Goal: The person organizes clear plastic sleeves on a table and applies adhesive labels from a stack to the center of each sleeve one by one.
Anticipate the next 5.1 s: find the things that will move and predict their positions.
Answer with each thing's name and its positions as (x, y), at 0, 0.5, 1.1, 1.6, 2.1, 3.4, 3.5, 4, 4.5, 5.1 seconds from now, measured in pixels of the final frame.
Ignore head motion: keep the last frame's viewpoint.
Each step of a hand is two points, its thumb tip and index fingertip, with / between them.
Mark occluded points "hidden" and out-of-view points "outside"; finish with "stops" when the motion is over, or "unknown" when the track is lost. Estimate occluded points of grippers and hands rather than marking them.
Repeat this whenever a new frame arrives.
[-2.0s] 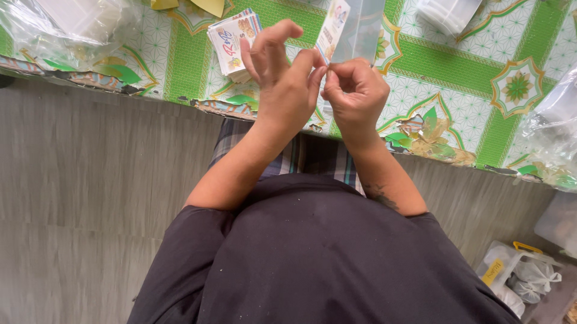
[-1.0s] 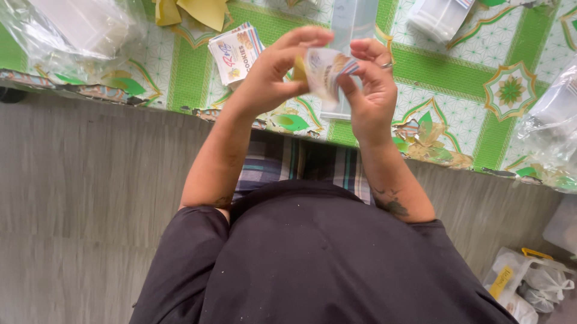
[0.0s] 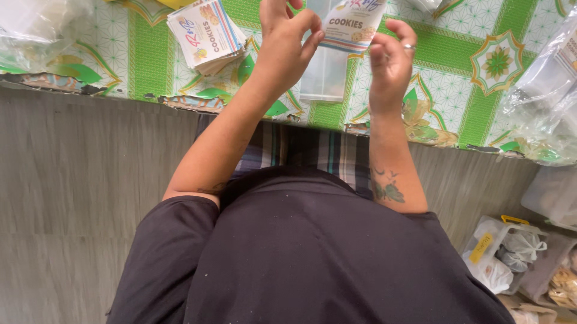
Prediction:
cookies label sticker: (352, 24) (330, 33) (326, 36) (326, 37) (327, 35) hidden hidden hidden hidden hidden
clear plastic sleeve: (325, 59) (325, 59) (325, 59) (325, 59) (327, 48) outside outside outside stops
left hand: (322, 35)/(314, 33) (306, 50)/(299, 51) (304, 49)/(300, 27) (308, 52)/(305, 7) (303, 105)/(298, 44) (301, 97)/(299, 60) (281, 80)/(281, 48) (213, 47)/(192, 7) (198, 16)/(192, 9) (193, 16)/(178, 16)
right hand: (366, 47)/(367, 37) (341, 52)/(351, 56) (333, 57)/(349, 49) (336, 59)/(347, 21) (327, 103)/(330, 78) outside (444, 2)/outside (413, 9)/outside (403, 55)/(447, 17) (321, 73)/(325, 49)

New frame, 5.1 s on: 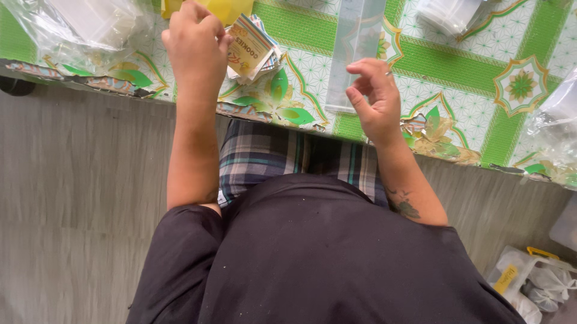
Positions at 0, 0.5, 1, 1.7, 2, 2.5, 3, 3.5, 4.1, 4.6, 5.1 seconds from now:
cookies label sticker: (247, 47) (324, 91) (336, 98) (336, 96) (341, 63) (350, 60) (333, 85) (370, 72) (372, 41) (358, 49) (366, 51)
yellow backing paper: hidden hidden hidden hidden hidden (376, 57) hidden hidden (220, 19) stops
left hand: (235, 38)/(224, 38) (324, 90)/(331, 72) (333, 93)/(344, 67) (331, 92)/(344, 69) (341, 87)/(341, 76) (334, 71)/(325, 70) (317, 87)/(330, 52) (294, 22)/outside (350, 48)/(340, 49) (345, 64)/(328, 65) (336, 59)/(322, 66)
right hand: (346, 90)/(351, 69) (352, 93)/(349, 87) (354, 92)/(355, 88) (362, 88)/(359, 85) (359, 84)/(359, 86) (398, 54)/(391, 51) (349, 82)/(354, 79) (373, 78)/(393, 68) (361, 60)/(380, 47) (364, 62)/(366, 59) (373, 66)/(404, 40)

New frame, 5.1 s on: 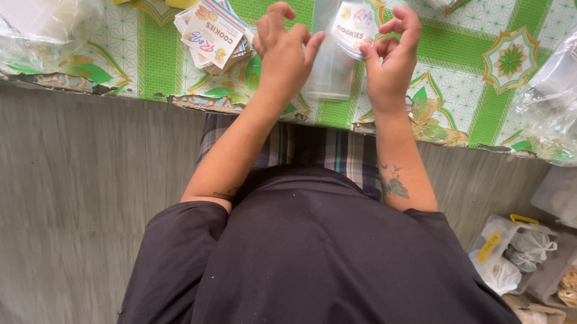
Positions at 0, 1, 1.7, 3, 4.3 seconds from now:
cookies label sticker: (354, 29) (330, 41) (330, 46) hidden hidden
clear plastic sleeve: (332, 50) (332, 50) (332, 50) outside (440, 12)
left hand: (322, 39)/(306, 47) (318, 56)/(306, 47) (312, 67)/(303, 28) (322, 94)/(301, 43) (235, 64)/(224, 46)
right hand: (363, 45)/(396, 15) (339, 58)/(356, 35) (325, 83)/(345, 42) outside (403, 98)/(412, 75)

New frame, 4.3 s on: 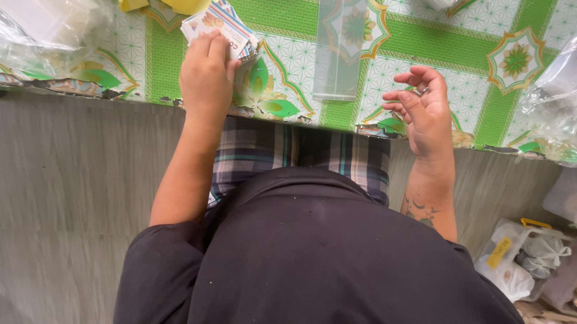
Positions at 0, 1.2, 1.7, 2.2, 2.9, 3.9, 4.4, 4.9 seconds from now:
cookies label sticker: (222, 32) (331, 67) (339, 83) (338, 85) (331, 88) (317, 54) (323, 78) (360, 46)
yellow backing paper: hidden hidden hidden hidden hidden (337, 53) (291, 72) (188, 1)
left hand: (236, 61)/(225, 43) (320, 66)/(329, 31) (325, 83)/(348, 58) (333, 83)/(356, 73) (323, 87)/(343, 73) (311, 72)/(303, 74) (299, 77)/(303, 64) unknown
right hand: (405, 91)/(415, 67) (368, 64)/(354, 58) (348, 78)/(349, 77) (347, 81)/(344, 77) (345, 79)/(339, 79) (365, 64)/(378, 51) (338, 88)/(336, 76) (375, 57)/(392, 48)

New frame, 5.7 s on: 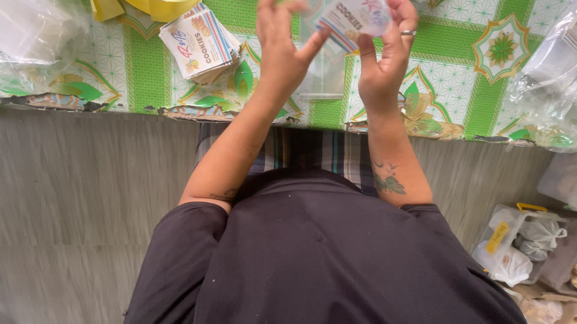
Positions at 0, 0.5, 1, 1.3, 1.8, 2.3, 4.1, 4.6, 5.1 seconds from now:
cookies label sticker: (353, 18) (326, 35) (322, 37) (321, 38) (312, 40) (314, 38) hidden hidden hidden
clear plastic sleeve: (324, 56) (324, 56) (324, 56) (324, 56) (324, 56) (310, 46) hidden hidden hidden
left hand: (323, 28)/(301, 15) (310, 51)/(299, 51) (309, 52)/(295, 38) (305, 49)/(299, 17) (303, 60)/(294, 21) (289, 74)/(284, 32) (299, 97)/(285, 63) (303, 101)/(273, 58) (208, 62)/(192, 38)
right hand: (357, 37)/(363, 30) (336, 42)/(351, 43) (328, 45)/(347, 40) (335, 38)/(343, 29) (329, 60)/(335, 24) (326, 91)/(321, 80) unknown

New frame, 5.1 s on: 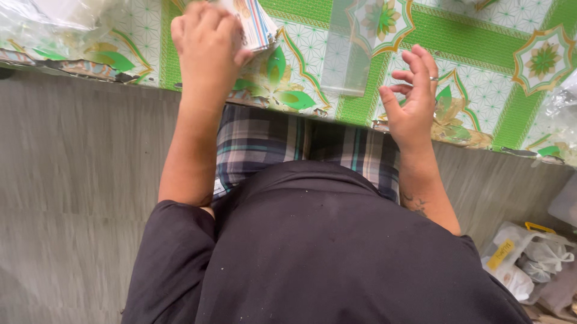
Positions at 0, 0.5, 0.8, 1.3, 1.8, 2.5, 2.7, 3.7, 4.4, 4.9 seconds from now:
cookies label sticker: (242, 22) (243, 28) (243, 26) (260, 23) (354, 71) (356, 86) (355, 87) (361, 34) (345, 54) (376, 33)
yellow backing paper: hidden hidden hidden hidden hidden hidden hidden hidden (356, 47) (331, 31)
left hand: (247, 48)/(236, 22) (233, 36)/(221, 7) (235, 35)/(215, 2) (266, 48)/(263, 40) (352, 76)/(342, 29) (351, 75)/(361, 63) (351, 76)/(358, 61) (365, 79)/(361, 65) (352, 64)/(343, 61) (317, 31)/(303, 22)
right hand: (381, 89)/(406, 58) (385, 92)/(415, 61) (382, 95)/(408, 65) (371, 95)/(374, 76) (388, 74)/(385, 70) (376, 80)/(377, 79) (376, 86)/(373, 82) (372, 69)/(370, 69) (358, 80)/(388, 62) (395, 72)/(393, 60)

